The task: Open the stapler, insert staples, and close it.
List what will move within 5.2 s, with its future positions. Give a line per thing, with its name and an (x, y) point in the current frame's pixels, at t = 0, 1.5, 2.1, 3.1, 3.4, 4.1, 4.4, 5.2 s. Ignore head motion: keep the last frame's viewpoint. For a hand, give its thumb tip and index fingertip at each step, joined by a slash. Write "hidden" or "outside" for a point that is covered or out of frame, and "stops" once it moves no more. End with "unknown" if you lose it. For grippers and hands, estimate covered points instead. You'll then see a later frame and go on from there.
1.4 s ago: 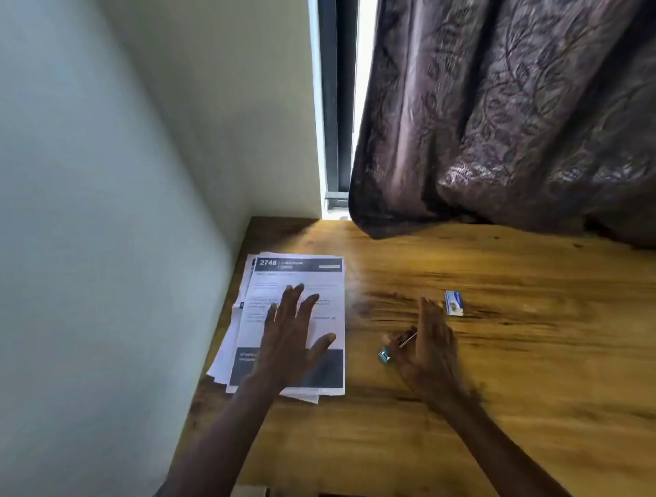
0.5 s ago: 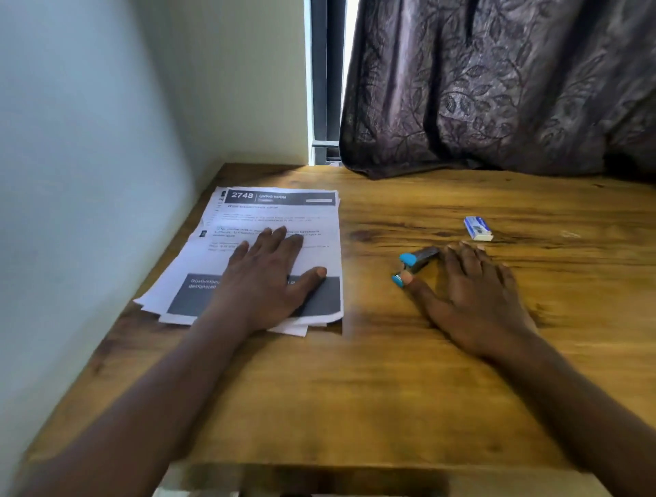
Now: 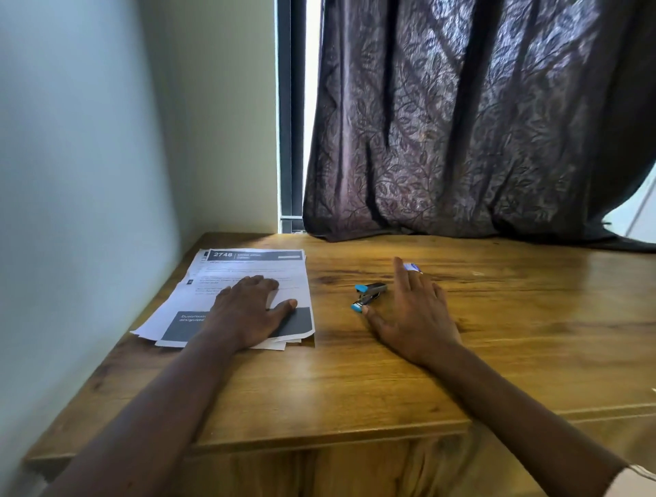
metal stapler with blue tips: (369, 295) (358, 265) (365, 256) (356, 268) (358, 284) (382, 305) (384, 307) (378, 307)
left hand: (294, 299)/(276, 281) (353, 257)/(354, 256) (363, 252)/(366, 254) (326, 239)/(329, 235) (325, 244)/(333, 240) (353, 257)/(361, 253) (356, 257)/(365, 253) (349, 259)/(356, 257)
right hand: (364, 306)/(398, 255) (356, 261)/(355, 260) (371, 249)/(369, 257) (386, 236)/(353, 257) (373, 248)/(344, 264) (358, 266)/(352, 272) (366, 276)/(349, 268) (359, 277)/(348, 276)

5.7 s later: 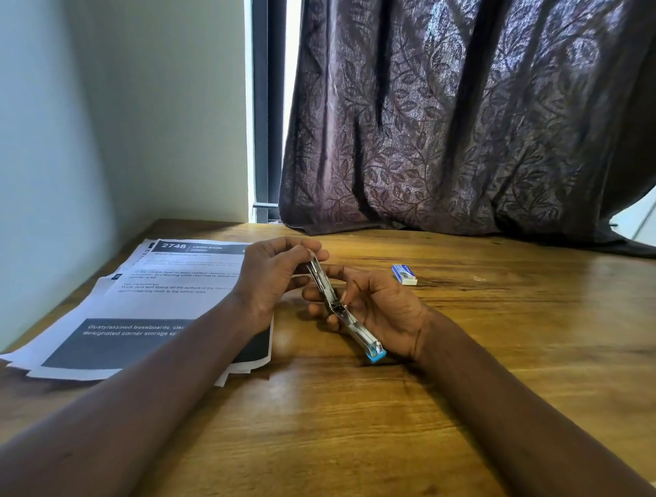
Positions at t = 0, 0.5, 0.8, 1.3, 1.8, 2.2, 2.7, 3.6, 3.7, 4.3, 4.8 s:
metal stapler with blue tips: (343, 310) (350, 289) (345, 293) (345, 299) (352, 283) (375, 277) (373, 277) (371, 302) (375, 300) (353, 258) (346, 261)
short strip of staples: hidden hidden hidden hidden hidden (301, 272) (322, 290) stops
left hand: (309, 251)/(319, 248) (327, 272)/(334, 257) (334, 273)/(337, 262) (332, 284)/(331, 281) (322, 261)/(314, 263) (321, 272)/(326, 266) (324, 262)/(321, 251) (342, 274)/(348, 228) (347, 286)/(360, 245) (360, 271)/(357, 253) (332, 260)/(329, 231)
right hand: (339, 303)/(306, 275) (346, 294)/(326, 268) (336, 292)/(323, 268) (335, 295)/(322, 276) (346, 283)/(336, 267) (365, 267)/(368, 261) (363, 264)/(362, 263) (356, 265)/(350, 261) (363, 263)/(354, 258) (350, 266)/(348, 249) (351, 264)/(346, 243)

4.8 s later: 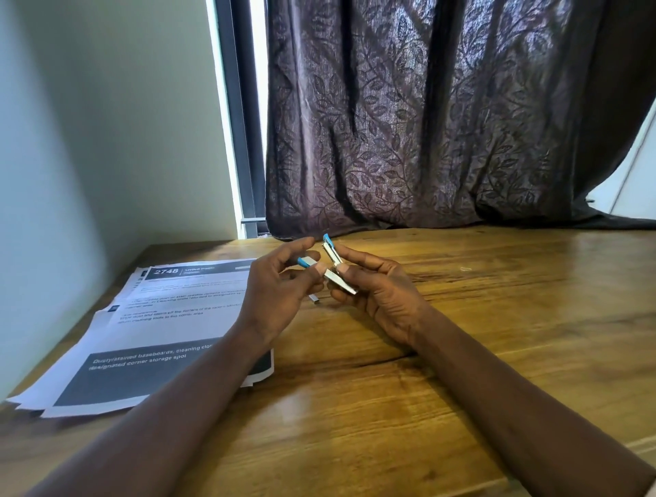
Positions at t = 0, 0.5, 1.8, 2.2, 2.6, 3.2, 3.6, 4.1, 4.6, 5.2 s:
metal stapler with blue tips: (332, 268) (333, 273) (356, 325) stops
small blue and white staple box: (390, 271) (390, 271) (390, 271) (386, 274) (361, 260) (325, 263) (329, 263) (336, 263) (334, 270) (339, 270)
left hand: (320, 268)/(314, 241) (315, 270)/(318, 250) (336, 313)/(340, 300) (338, 293)/(335, 278) (332, 281)/(330, 252) (310, 265)/(311, 249) (309, 264)/(313, 249) (308, 260)/(314, 249) (310, 263)/(313, 252) (312, 264)/(310, 253)
right hand: (338, 270)/(331, 251) (340, 275)/(330, 259) (380, 266)/(391, 290) (375, 276)/(393, 266) (364, 270)/(366, 240) (341, 275)/(330, 255) (343, 275)/(332, 258) (348, 270)/(342, 259) (344, 279)/(332, 261) (350, 277)/(337, 261)

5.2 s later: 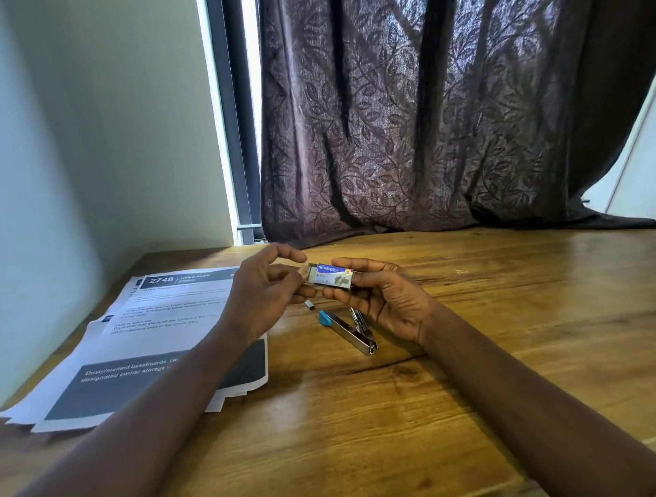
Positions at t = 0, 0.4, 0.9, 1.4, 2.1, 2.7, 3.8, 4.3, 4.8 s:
small blue and white staple box: (332, 276) (336, 275) (336, 281) (336, 282) (340, 282) (339, 286) (342, 281) (351, 274) (359, 273)
short strip of staples: hidden hidden hidden hidden hidden hidden (311, 273) (301, 280) (301, 323)
left hand: (306, 270)/(304, 260) (309, 270)/(314, 257) (313, 280)/(315, 269) (313, 282)/(312, 279) (310, 288)/(316, 274) (315, 293)/(312, 284) (299, 272)/(303, 259) (292, 276)/(301, 272) (297, 311)/(307, 314)
right hand: (345, 283)/(330, 266) (348, 282)/(333, 267) (349, 288)/(333, 272) (348, 289)/(333, 273) (351, 288)/(337, 274) (350, 291)/(335, 279) (355, 289)/(338, 273) (367, 282)/(348, 266) (377, 282)/(355, 264)

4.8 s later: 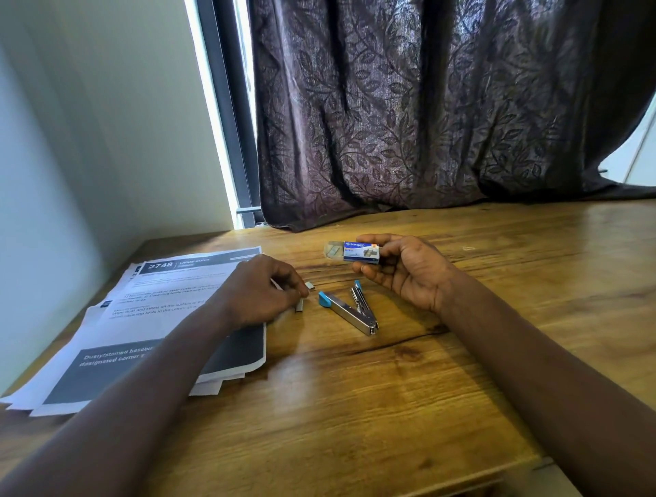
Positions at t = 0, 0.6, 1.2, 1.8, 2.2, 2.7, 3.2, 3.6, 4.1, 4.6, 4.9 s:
small blue and white staple box: (360, 252) (359, 255) (350, 259) (346, 264) (347, 259) stops
short strip of staples: (310, 286) (311, 272) (312, 258) hidden hidden hidden hidden hidden hidden hidden hidden
left hand: (297, 293)/(307, 295) (315, 284)/(308, 281) (314, 258)/(317, 248) (313, 267)/(323, 258) (311, 254)/(315, 248) (315, 259)/(320, 247) (318, 256)/(326, 248) (322, 263)/(319, 246) (315, 255)/(321, 242) (321, 258)/(315, 238) (314, 253)/(321, 242)
right hand: (378, 261)/(355, 243) (378, 262)/(355, 247) (369, 262)/(347, 251) (360, 267)/(339, 257) (364, 264)/(342, 251) (363, 264)/(341, 251) (363, 248)/(337, 251) (350, 255)/(338, 251) (350, 261)/(336, 245) (350, 264)/(338, 250) (350, 262)/(339, 249)

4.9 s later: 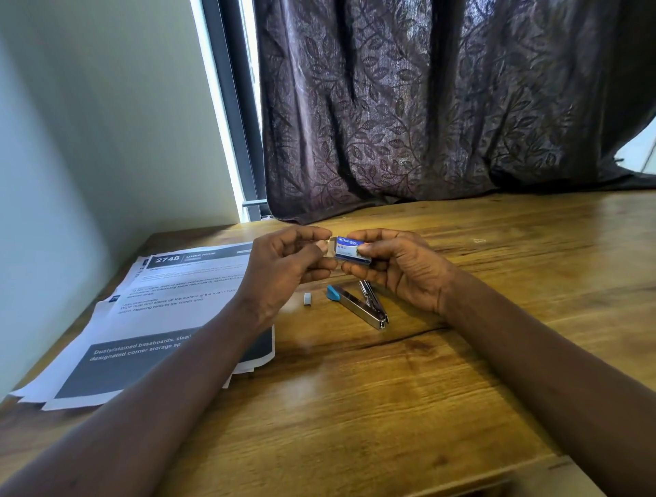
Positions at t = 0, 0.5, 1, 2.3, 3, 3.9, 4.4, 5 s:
metal stapler with blue tips: (361, 306) (361, 306) (361, 306) (361, 306) (366, 306) (379, 290) (388, 290) (377, 297)
small blue and white staple box: (352, 251) (346, 252) (344, 251) (309, 275) (311, 269) (311, 269) (311, 269) hidden
short strip of staples: (306, 298) (306, 298) (306, 298) (306, 298) (306, 298) (311, 284) hidden hidden
left hand: (322, 246)/(329, 234) (326, 254)/(326, 240) (322, 251)/(320, 240) (303, 257)/(308, 255) (325, 275)/(292, 287) (316, 295)/(317, 282) (317, 304)/(325, 297) (354, 269)/(361, 238)
right hand: (359, 255)/(348, 242) (352, 256)/(345, 246) (349, 254)/(342, 243) (352, 264)/(358, 269) (359, 285)/(366, 272) (362, 234)/(359, 228) (362, 229)/(355, 234) (355, 243)/(338, 242)

